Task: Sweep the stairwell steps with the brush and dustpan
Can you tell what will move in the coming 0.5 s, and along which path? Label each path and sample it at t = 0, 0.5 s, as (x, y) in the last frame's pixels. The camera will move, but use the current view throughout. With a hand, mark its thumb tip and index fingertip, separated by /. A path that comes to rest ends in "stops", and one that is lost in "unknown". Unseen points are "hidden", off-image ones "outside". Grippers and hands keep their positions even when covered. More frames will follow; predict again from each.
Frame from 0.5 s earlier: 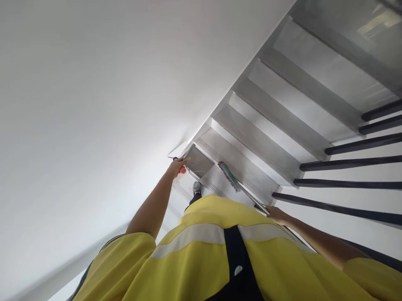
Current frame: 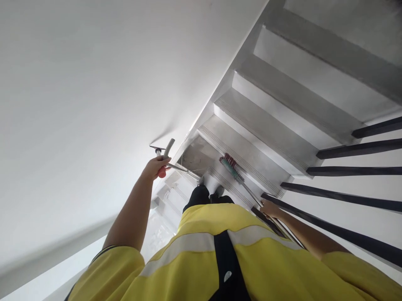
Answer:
green broom with metal handle: (254, 199) (268, 216)
long-handled metal dustpan: (192, 162) (193, 172)
left hand: (173, 160)/(170, 159) (170, 168)/(166, 168)
right hand: (263, 212)/(260, 207) (270, 231)/(272, 229)

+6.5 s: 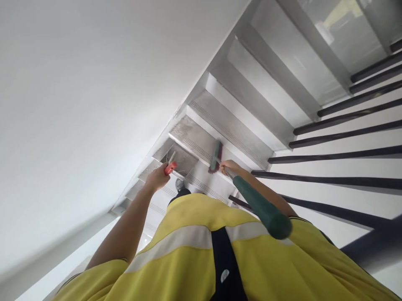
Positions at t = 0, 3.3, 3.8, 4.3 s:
green broom with metal handle: (232, 176) hidden (225, 170) (224, 175)
long-handled metal dustpan: (176, 159) (167, 159) (168, 160) (163, 160)
left hand: (167, 176)/(170, 169) (163, 161)/(162, 154) stops

